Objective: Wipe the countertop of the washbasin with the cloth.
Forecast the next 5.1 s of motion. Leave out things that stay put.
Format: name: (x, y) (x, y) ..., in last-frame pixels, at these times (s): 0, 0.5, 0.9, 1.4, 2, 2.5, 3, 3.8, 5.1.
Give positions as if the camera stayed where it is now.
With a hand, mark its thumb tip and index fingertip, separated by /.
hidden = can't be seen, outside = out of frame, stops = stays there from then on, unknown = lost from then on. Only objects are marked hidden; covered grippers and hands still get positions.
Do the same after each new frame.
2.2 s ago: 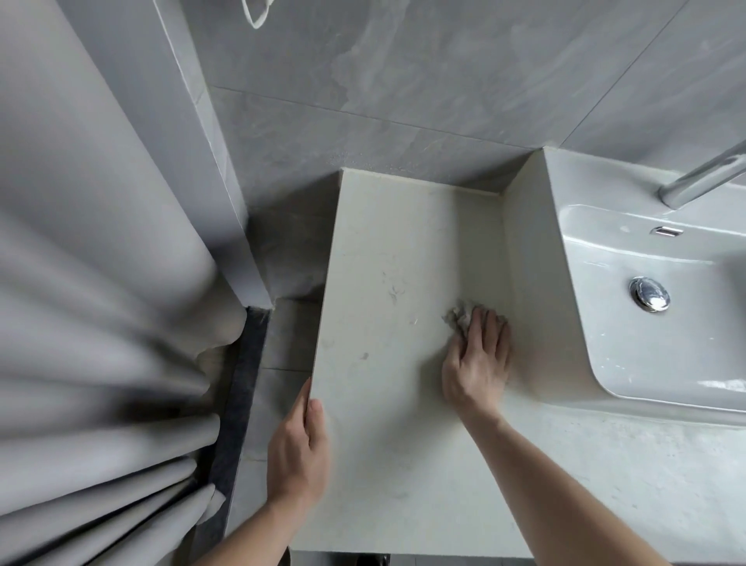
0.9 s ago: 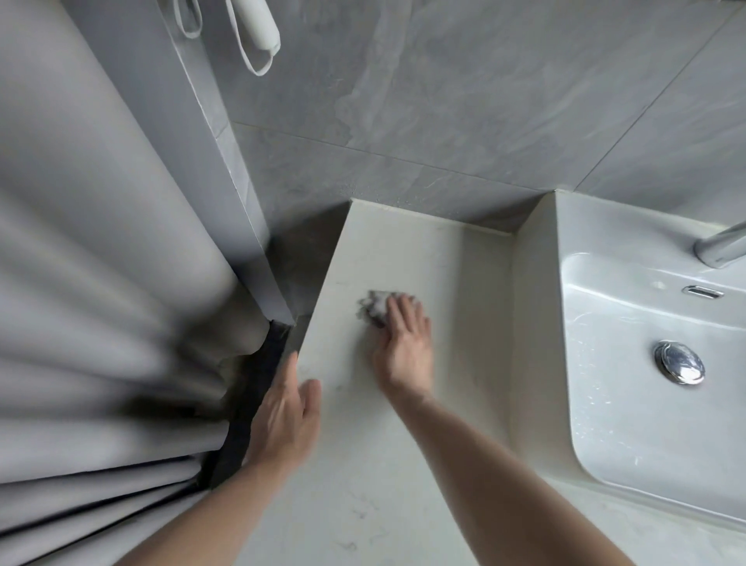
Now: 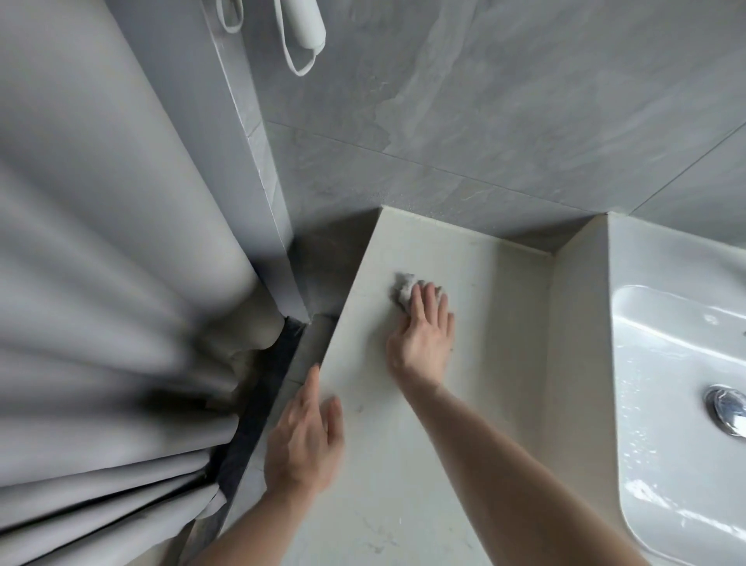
small gray cloth: (409, 291) (443, 281) (463, 271) (382, 267) (447, 237) (426, 245) (480, 240) (504, 252) (473, 377)
right hand: (410, 327)/(419, 291) (462, 305)/(454, 275) (460, 297)/(478, 272) (405, 289)/(394, 256) (439, 262)/(460, 235) (441, 258)/(434, 236) (462, 262)/(487, 241) (516, 276)/(521, 249) (486, 408)/(500, 372)

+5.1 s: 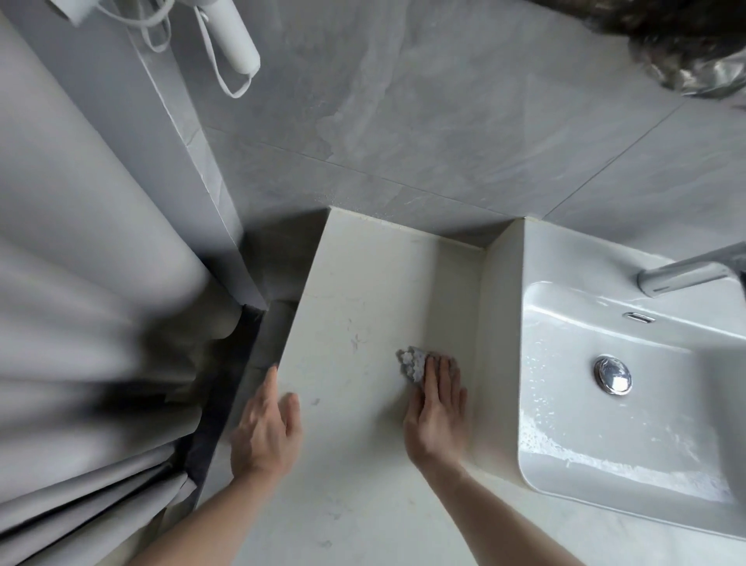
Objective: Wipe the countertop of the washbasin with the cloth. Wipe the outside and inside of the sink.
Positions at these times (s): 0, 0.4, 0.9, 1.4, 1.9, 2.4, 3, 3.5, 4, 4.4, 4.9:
small gray cloth: (414, 364) (422, 393) (419, 373) (510, 256) (505, 326) (528, 329) (515, 385) (524, 497) (533, 497) (536, 496) (527, 500)
left hand: (291, 397)/(271, 371) (342, 415)/(340, 367) (433, 419)/(438, 382) (513, 262)/(520, 269) (523, 337)/(516, 341) (545, 320)/(531, 336) (523, 388)/(528, 424) (543, 475)/(538, 519) (520, 485)/(496, 467) (511, 453)/(512, 455) (524, 422)/(503, 398)
right hand: (424, 389)/(436, 358) (444, 402)/(437, 377) (567, 477)/(553, 455) (596, 492)/(573, 486) (608, 500)/(570, 484) (595, 494)/(573, 486) (596, 499)/(579, 482) (525, 529)/(481, 506) (497, 540)/(494, 529) (540, 507)/(558, 502) (543, 491)/(538, 483)

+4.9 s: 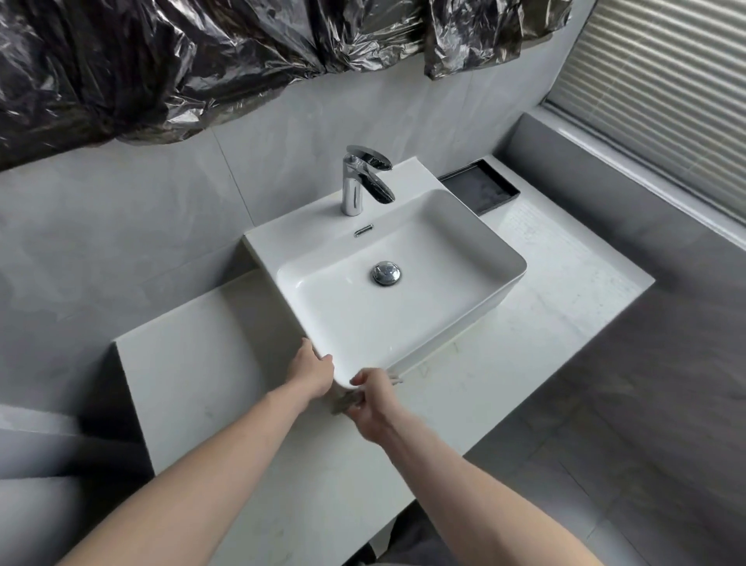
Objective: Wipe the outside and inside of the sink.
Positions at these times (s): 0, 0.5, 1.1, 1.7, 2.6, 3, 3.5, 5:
small gray cloth: (351, 399) (412, 362) (459, 329) (424, 358) (475, 320) (511, 291) (503, 231) (422, 168)
left hand: (326, 357)/(314, 353) (323, 357)/(317, 344) (324, 360)/(328, 348) (324, 360)/(330, 351) (329, 360)/(315, 340) (360, 374)/(313, 361) (365, 366)/(311, 363) (318, 351)/(287, 338)
right hand: (352, 386)/(353, 383) (409, 344)/(409, 345) (459, 311)/(460, 311) (425, 335)/(427, 340) (477, 301)/(460, 324) (507, 279)/(502, 272) (508, 257)/(489, 241) (434, 185)/(425, 171)

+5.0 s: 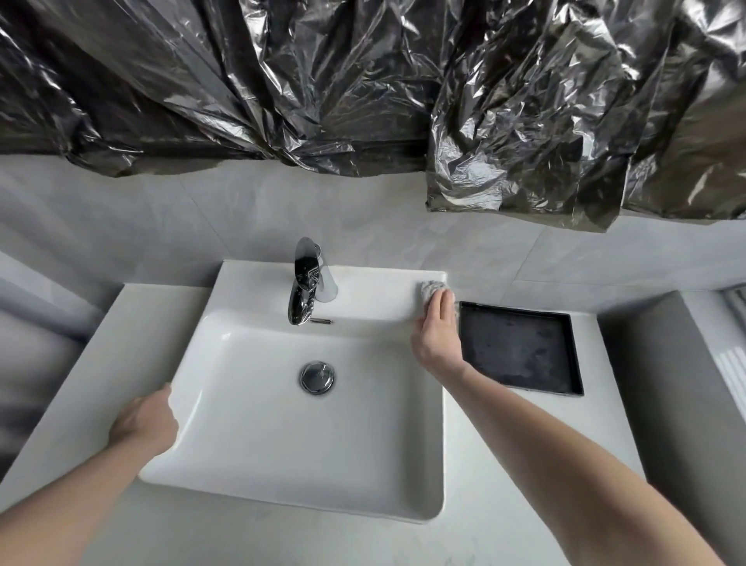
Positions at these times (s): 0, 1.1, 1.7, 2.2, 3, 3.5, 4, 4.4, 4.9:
small gray cloth: (432, 292) (391, 296) (283, 288) (271, 273) (424, 292) (440, 359) (432, 309) (449, 296) (449, 361)
left hand: (159, 414)/(162, 379) (155, 434)/(161, 382) (160, 419)/(162, 382) (166, 420)/(166, 385) (166, 417)/(165, 383) (161, 416)/(165, 383) stops
right hand: (426, 320)/(441, 296) (392, 332)/(380, 296) (277, 317)/(275, 284) (257, 296)/(261, 272) (437, 326)/(419, 294) (444, 403)/(429, 365) (438, 327)/(440, 299) (444, 304)/(428, 307) (444, 367)/(431, 362)

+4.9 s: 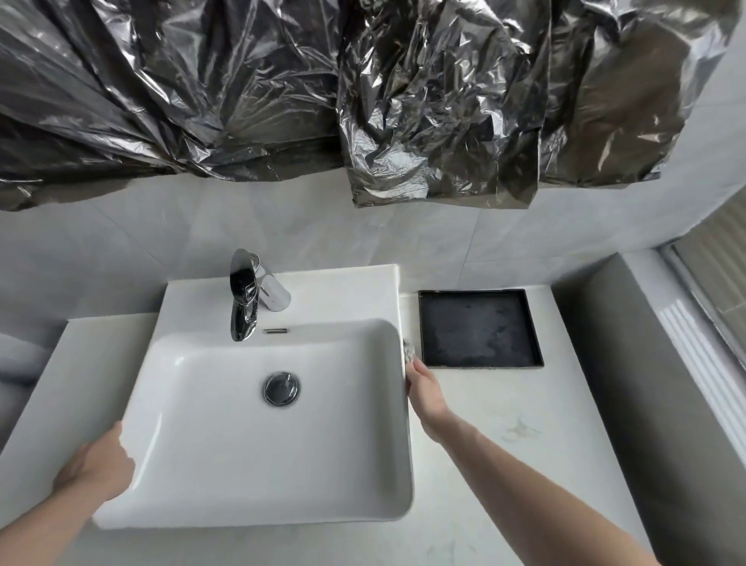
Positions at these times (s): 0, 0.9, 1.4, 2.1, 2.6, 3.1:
small gray cloth: (409, 352) (417, 431) (406, 358) (403, 516) (398, 516) (361, 412)
left hand: (115, 458)/(112, 421) (122, 459)/(115, 419) (116, 462)/(119, 419) (118, 462)/(122, 422) (104, 474)/(128, 438) (120, 457)/(117, 421)
right hand: (404, 359)/(393, 356) (415, 438)/(396, 434) (404, 362)/(387, 364) (410, 510)/(391, 514) (397, 540)/(392, 507) (374, 439)/(361, 406)

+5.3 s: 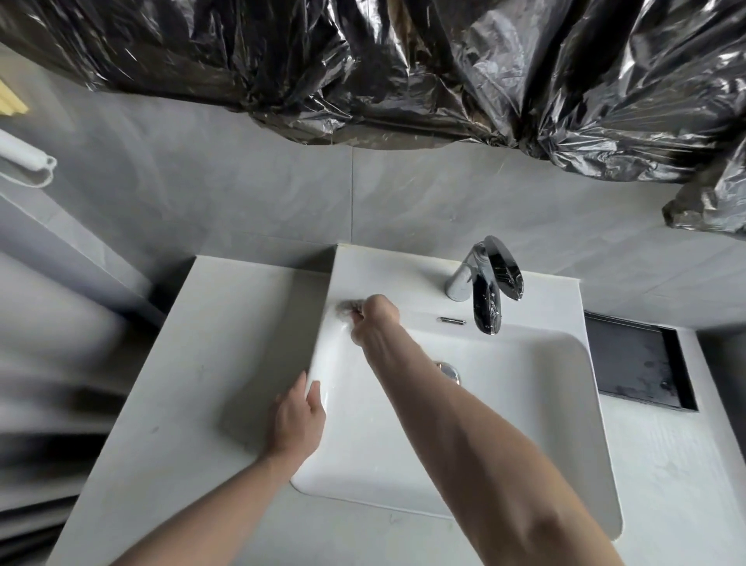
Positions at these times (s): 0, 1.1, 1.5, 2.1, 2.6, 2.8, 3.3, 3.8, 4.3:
small gray cloth: (350, 310) (337, 332) (343, 394) (333, 366) (378, 480) (416, 476) (356, 431) (485, 498) (355, 495)
left hand: (315, 385)/(303, 378) (305, 375)/(316, 390) (303, 377)/(309, 400) (305, 374)/(307, 403) (307, 374)/(312, 401) (304, 375)/(307, 406) (306, 373)/(307, 406) (309, 379)/(308, 407) (298, 416)/(302, 423)
right hand: (367, 312)/(368, 305) (339, 360)/(328, 364) (379, 419)/(332, 394) (346, 398)/(320, 382) (406, 498)/(394, 506) (439, 503)/(425, 500) (370, 455)/(352, 440) (503, 513)/(521, 545) (358, 515)/(358, 501)

